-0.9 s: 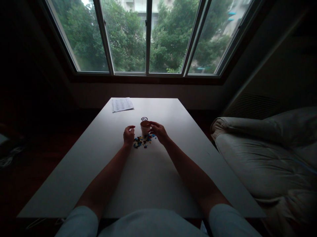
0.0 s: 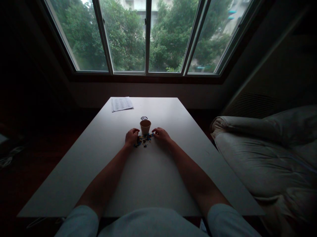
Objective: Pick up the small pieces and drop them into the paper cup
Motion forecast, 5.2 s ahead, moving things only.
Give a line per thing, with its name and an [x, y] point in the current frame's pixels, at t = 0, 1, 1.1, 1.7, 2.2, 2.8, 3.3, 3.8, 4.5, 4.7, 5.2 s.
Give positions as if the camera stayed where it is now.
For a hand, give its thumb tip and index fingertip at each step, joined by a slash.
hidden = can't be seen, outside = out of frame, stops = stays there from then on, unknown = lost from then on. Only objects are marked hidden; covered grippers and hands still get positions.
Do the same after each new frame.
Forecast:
small plastic piece: hidden hidden hidden hidden hidden hidden [150, 135] [150, 133] [151, 127] [151, 126] [149, 123]
small plastic piece: hidden hidden hidden hidden hidden hidden [141, 136] [141, 131] stops
left hand: [138, 132]/[140, 131] [136, 134]/[139, 132] [135, 134]/[139, 132] [144, 139]/[145, 139] [144, 139]/[145, 139] [144, 139]/[144, 139] [144, 137]/[144, 137] [144, 134]/[145, 133] [142, 132]/[143, 132] [142, 132]/[143, 132] [140, 131]/[141, 130]
right hand: [154, 135]/[152, 133] [150, 139]/[148, 138] [150, 138]/[148, 138] [151, 137]/[150, 137] [151, 137]/[149, 137] [151, 137]/[150, 137] [151, 138]/[149, 138] [151, 135]/[149, 134] [153, 130]/[151, 128] [153, 129]/[151, 126] [152, 126]/[150, 123]

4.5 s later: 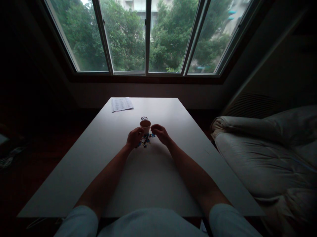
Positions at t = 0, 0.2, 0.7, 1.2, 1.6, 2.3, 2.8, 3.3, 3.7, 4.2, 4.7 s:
small plastic piece: [141, 131] [142, 130] [141, 129] [141, 129] [141, 127] [144, 123] hidden hidden hidden hidden hidden
left hand: [143, 133]/[144, 133] [142, 132]/[143, 132] [140, 132]/[142, 131] [140, 132]/[142, 131] [139, 130]/[141, 127] [143, 126]/[146, 121] [139, 123]/[142, 120] [134, 131]/[136, 130] [138, 136]/[140, 134] [141, 137]/[143, 135] [141, 139]/[144, 136]
right hand: [154, 130]/[152, 128] [153, 129]/[151, 126] [152, 126]/[150, 124] [156, 125]/[154, 124] [160, 127]/[159, 126] [158, 128]/[157, 127] [158, 129]/[157, 128] [155, 133]/[153, 132] [151, 137]/[149, 136] [152, 135]/[151, 135] [150, 137]/[147, 135]

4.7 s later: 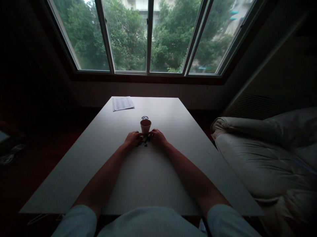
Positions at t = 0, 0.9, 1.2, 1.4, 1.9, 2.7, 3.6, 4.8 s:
right hand: [151, 136]/[147, 134] [151, 136]/[148, 134] [151, 136]/[148, 135] [151, 136]/[148, 134] [151, 135]/[149, 134] [150, 134]/[150, 133] [149, 133]/[150, 132] [154, 131]/[154, 131]

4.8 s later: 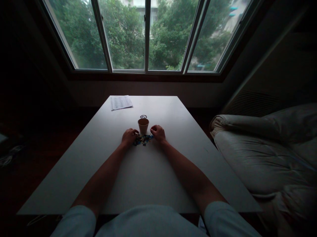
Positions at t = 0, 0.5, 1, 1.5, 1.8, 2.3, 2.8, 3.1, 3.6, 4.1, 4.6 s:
small plastic piece: [151, 129] [151, 129] [150, 129] [150, 127] [149, 125] [147, 122] [145, 120] hidden hidden hidden hidden
small plastic piece: hidden hidden hidden [138, 133] [137, 132] [136, 131] [136, 131] [136, 129] [136, 126] [139, 124] hidden
left hand: [137, 135]/[139, 133] [136, 135]/[139, 133] [139, 136]/[140, 134] [137, 134]/[138, 133] [137, 132]/[137, 132] [136, 131]/[137, 131] [136, 131]/[136, 130] [135, 130]/[136, 130] [135, 126]/[136, 126] [140, 124]/[140, 124] [131, 126]/[132, 126]
right hand: [152, 130]/[152, 130] [152, 129]/[152, 129] [152, 129]/[151, 129] [152, 128]/[152, 128] [151, 127]/[150, 126] [149, 124]/[148, 124] [147, 121]/[146, 121] [147, 122]/[146, 121] [155, 123]/[153, 123] stops

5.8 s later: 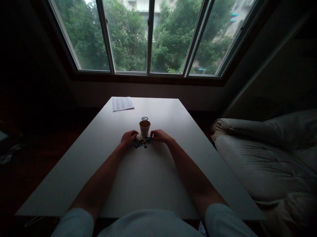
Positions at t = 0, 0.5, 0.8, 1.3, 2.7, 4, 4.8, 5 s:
small plastic piece: hidden hidden [151, 134] [151, 128] [150, 122] hidden hidden hidden
small plastic piece: hidden hidden hidden hidden [138, 138] [139, 133] [139, 128] [139, 126]
left hand: [137, 134]/[138, 133] [137, 134]/[137, 135] [136, 140]/[137, 139] [138, 141]/[137, 140] [139, 137]/[139, 138] [139, 135]/[140, 134] [138, 130]/[140, 128] [139, 129]/[140, 126]
right hand: [153, 139]/[151, 138] [151, 137]/[151, 136] [152, 136]/[152, 135] [152, 130]/[151, 130] [151, 125]/[150, 123] [152, 123]/[151, 123] [148, 126]/[147, 127] [151, 125]/[150, 126]

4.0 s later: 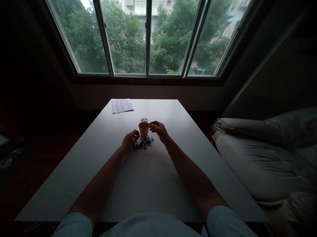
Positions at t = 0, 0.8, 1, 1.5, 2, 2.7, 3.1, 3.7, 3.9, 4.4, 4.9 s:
small plastic piece: [139, 135] [139, 130] [139, 128] [141, 125] hidden hidden hidden hidden hidden hidden hidden
small plastic piece: hidden hidden hidden hidden hidden hidden [153, 137] [153, 129] [152, 125] [149, 123] hidden
left hand: [139, 137]/[139, 136] [138, 132]/[139, 130] [139, 131]/[140, 128] [138, 127]/[141, 125] [136, 127]/[138, 127] [134, 137]/[135, 137] [135, 137]/[136, 137] [137, 141]/[140, 142] [139, 142]/[141, 143] [142, 143]/[144, 144] unknown
right hand: [151, 125]/[150, 125] [147, 128]/[147, 129] [150, 126]/[149, 127] [153, 126]/[152, 126] [153, 128]/[152, 129] [154, 140]/[153, 138] [153, 138]/[153, 137] [154, 129]/[154, 129] [153, 126]/[152, 125] [150, 124]/[149, 123] [152, 124]/[151, 125]

